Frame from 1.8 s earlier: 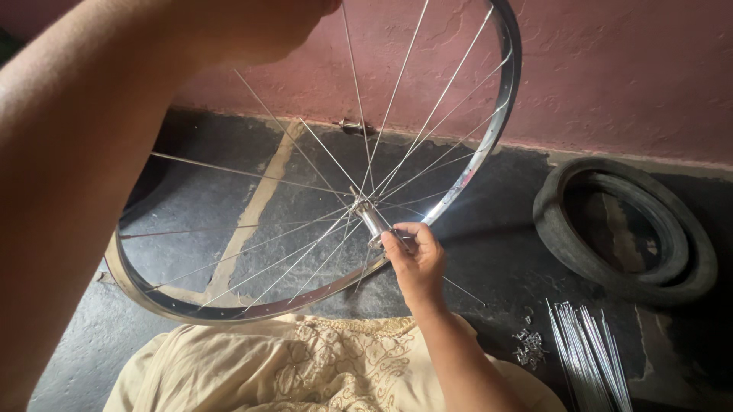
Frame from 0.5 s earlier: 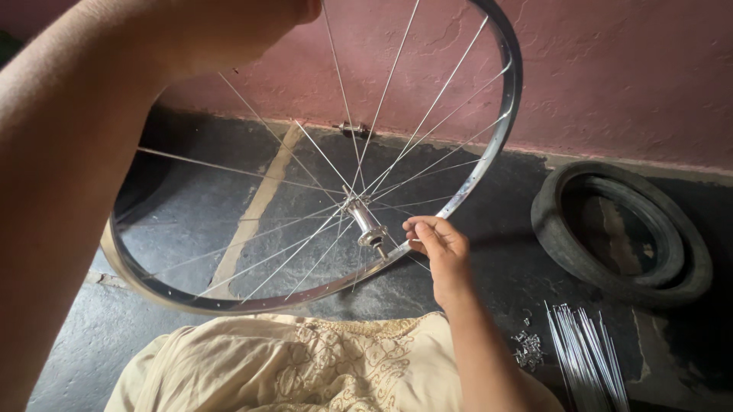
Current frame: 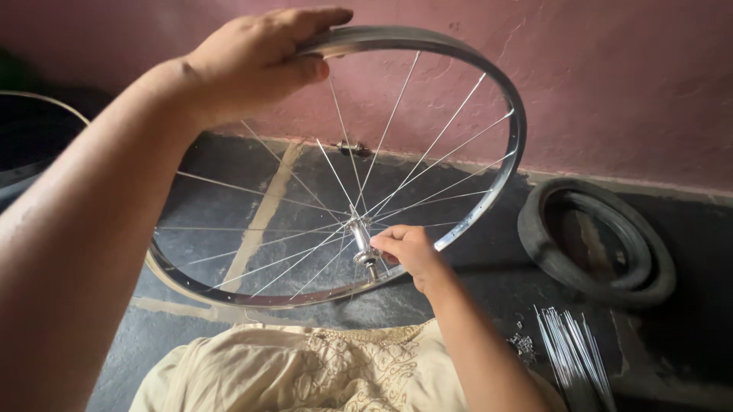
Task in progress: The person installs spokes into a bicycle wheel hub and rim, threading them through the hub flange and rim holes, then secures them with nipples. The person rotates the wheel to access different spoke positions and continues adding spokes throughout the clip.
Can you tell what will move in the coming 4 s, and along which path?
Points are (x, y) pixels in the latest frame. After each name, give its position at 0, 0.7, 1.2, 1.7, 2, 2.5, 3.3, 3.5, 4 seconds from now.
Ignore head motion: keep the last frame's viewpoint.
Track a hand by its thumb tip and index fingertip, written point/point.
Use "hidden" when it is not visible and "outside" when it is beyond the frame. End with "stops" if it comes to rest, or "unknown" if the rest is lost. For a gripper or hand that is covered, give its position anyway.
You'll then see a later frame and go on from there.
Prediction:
silver bicycle wheel with hub and spokes: (357, 225) (306, 250) (273, 260) (264, 265) (267, 262) (261, 263) (265, 257) (269, 247) (279, 240)
thin steel spoke: (352, 205) (319, 181) (310, 176) (299, 183) (303, 176) (303, 178) (318, 217) (326, 332) (309, 329)
left hand: (325, 68)/(339, 12) (251, 79)/(268, 9) (210, 73)/outside (201, 77)/outside (201, 74)/outside (195, 73)/outside (197, 63)/outside (187, 54)/outside (215, 55)/(227, 24)
right hand: (374, 239)/(372, 243) (339, 225)/(342, 228) (330, 227)/(334, 230) (330, 233)/(334, 233) (332, 232)/(336, 233) (329, 234)/(333, 237) (360, 299)/(358, 303) (405, 367)/(407, 365) (434, 367)/(440, 368)

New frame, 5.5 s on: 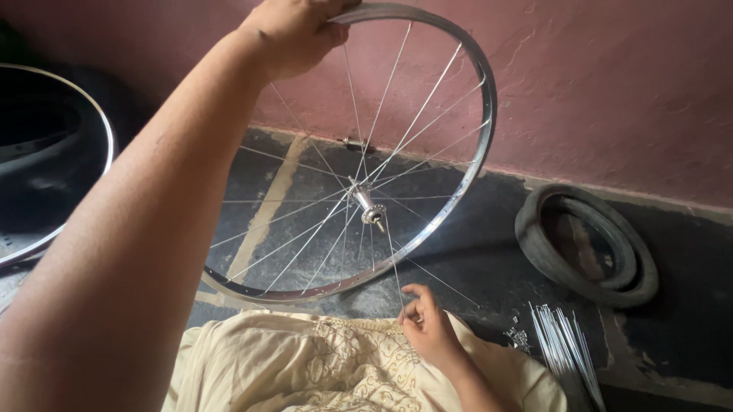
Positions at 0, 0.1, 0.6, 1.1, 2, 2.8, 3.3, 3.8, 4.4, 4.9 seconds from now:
silver bicycle wheel with hub and spokes: (360, 193) (358, 194) (360, 200) (366, 218) (364, 212) (360, 214) (368, 216) (370, 216) (378, 227) (374, 220)
thin steel spoke: (394, 267) (392, 276) (384, 292) (401, 307) hidden (392, 288) (399, 293) (397, 269) (418, 233) (386, 185)
left hand: (351, 30)/(355, 9) (345, 34)/(348, 15) (364, 43)/(376, 3) (365, 50)/(378, 3) (369, 53)/(382, 4) (355, 59)/(398, 55) (375, 119)/(376, 111) (381, 116)/(370, 105) (382, 118)/(371, 106) (381, 121)/(373, 110)
right hand: (406, 322)/(400, 293) (406, 332)/(390, 308) (380, 259)/(370, 253) (394, 254)/(372, 246) (354, 254)/(357, 248) (388, 190)/(382, 188) (368, 155)/(365, 160) (388, 289)/(401, 275) (431, 224)/(429, 215) (384, 182)/(377, 185)

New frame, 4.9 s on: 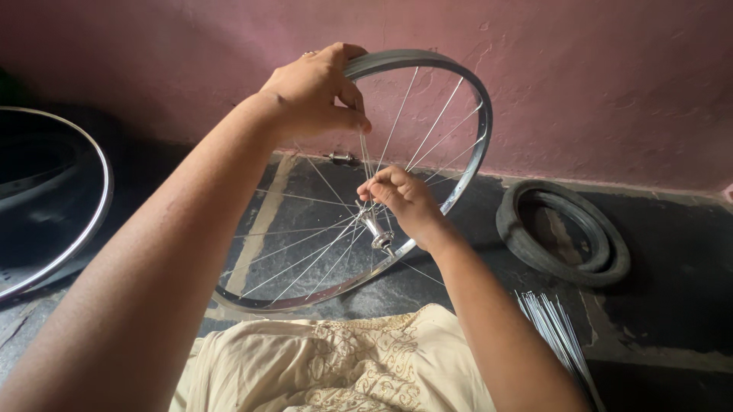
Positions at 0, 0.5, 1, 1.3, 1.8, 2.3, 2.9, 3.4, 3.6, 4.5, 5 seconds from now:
thin steel spoke: (376, 189) (400, 186) (383, 171) (383, 172) (388, 165) (381, 164) (368, 167) (373, 165) (375, 164) (394, 167) (393, 165)
left hand: (366, 131)/(359, 122) (354, 117)/(374, 79) (346, 94)/(351, 51) (343, 95)/(351, 51) (344, 93)/(353, 47) (341, 93)/(352, 47) (360, 76)/(364, 47) (369, 77)/(371, 50) (371, 78)/(374, 51) (357, 84)/(360, 52) (360, 102)/(367, 54)
right hand: (374, 186)/(368, 189) (399, 178)/(402, 167) (385, 187)/(391, 173) (385, 185)/(383, 183) (387, 180)/(385, 183) (384, 181)/(380, 184) (370, 191)/(369, 191) (364, 192)/(364, 193) (371, 188)/(370, 191) (395, 184)/(394, 189) (395, 182)/(394, 188)

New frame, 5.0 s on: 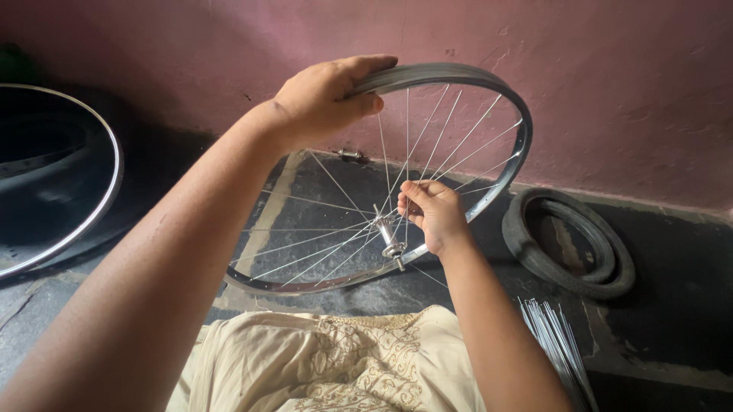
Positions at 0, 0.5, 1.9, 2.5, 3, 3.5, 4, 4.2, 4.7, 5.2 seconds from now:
thin steel spoke: (408, 167) (403, 166) (394, 174) (384, 179) (366, 184) (356, 193) (324, 232) (329, 232) (309, 239) (334, 240)
left hand: (383, 104)/(393, 56) (369, 104)/(378, 59) (352, 127)/(352, 80) (358, 156)/(378, 121) (329, 202)/(348, 137) (311, 228)/(343, 165) (269, 274)/(306, 209) (265, 275)/(297, 213) (242, 281)/(261, 226) (262, 294)/(284, 233)
right hand: (408, 184)/(406, 190) (404, 185)/(404, 189) (397, 185)/(395, 187) (393, 200)/(408, 196) (389, 216)/(389, 212) (372, 204)/(372, 201) (443, 236)/(446, 223) (465, 276)/(470, 264) (506, 291)/(502, 281) (509, 320)/(492, 292)

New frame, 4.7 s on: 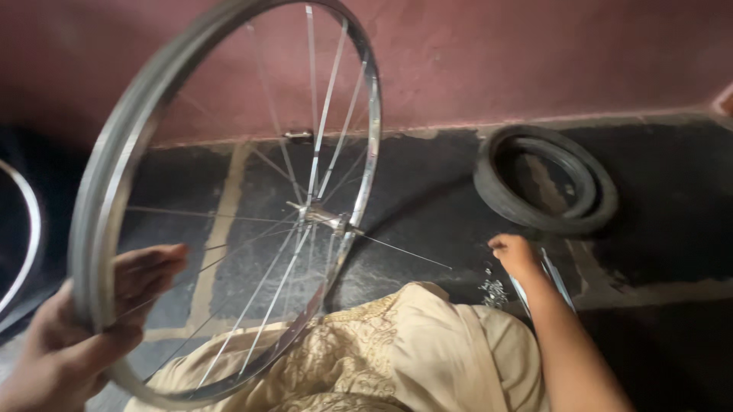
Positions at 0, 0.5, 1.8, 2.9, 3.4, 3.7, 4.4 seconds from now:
silver bicycle wheel with hub and spokes: (312, 214) (317, 211) (327, 209) (344, 226) (334, 238) (332, 239) (328, 242)
thin steel spoke: (223, 259) (247, 255) hidden (354, 268) (368, 263) stops
small metal spoke nipple: hidden hidden hidden hidden (476, 326) (452, 326) (449, 329)
left hand: (138, 335)/(153, 260) (158, 349)/(174, 266) (375, 323)/(363, 257) (417, 332)/(427, 325) (432, 306)/(443, 306) (427, 309)/(438, 307) (429, 311)/(438, 310)
right hand: (484, 247)/(479, 237) (493, 278)/(470, 252) (382, 376)/(372, 372) (432, 388)/(420, 381) (484, 336)/(491, 323) (447, 337)/(452, 325) (448, 340)/(449, 332)

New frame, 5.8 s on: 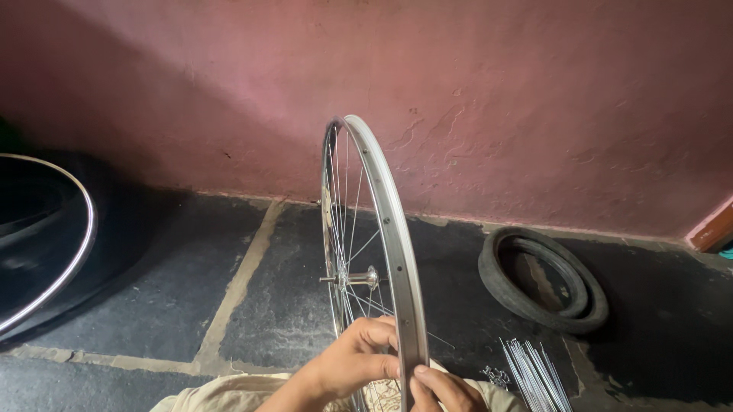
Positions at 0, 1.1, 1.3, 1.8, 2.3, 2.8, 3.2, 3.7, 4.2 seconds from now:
silver bicycle wheel with hub and spokes: (359, 279) (358, 278) (359, 279) (360, 276) (359, 271) (317, 257) (317, 256) (321, 259) (348, 275)
thin steel spoke: (438, 338) (438, 338) (438, 338) (438, 338) (438, 338) (438, 338) (406, 294) (404, 287) (408, 293)
left hand: (401, 372)/(412, 364) (410, 372)/(415, 377) (402, 372)/(415, 362) (411, 370)/(420, 360) (374, 333)/(393, 312) (256, 324)/(248, 256) (226, 356)/(218, 282) (235, 375)/(219, 325) (289, 365)/(286, 356)
right hand: (419, 389)/(420, 379) (447, 402)/(402, 402) (439, 411)/(406, 401) outside/(413, 397) (407, 409)/(411, 370) (376, 339)/(373, 324) (435, 331)/(431, 332) (430, 338)/(426, 338) (425, 326)/(424, 324)

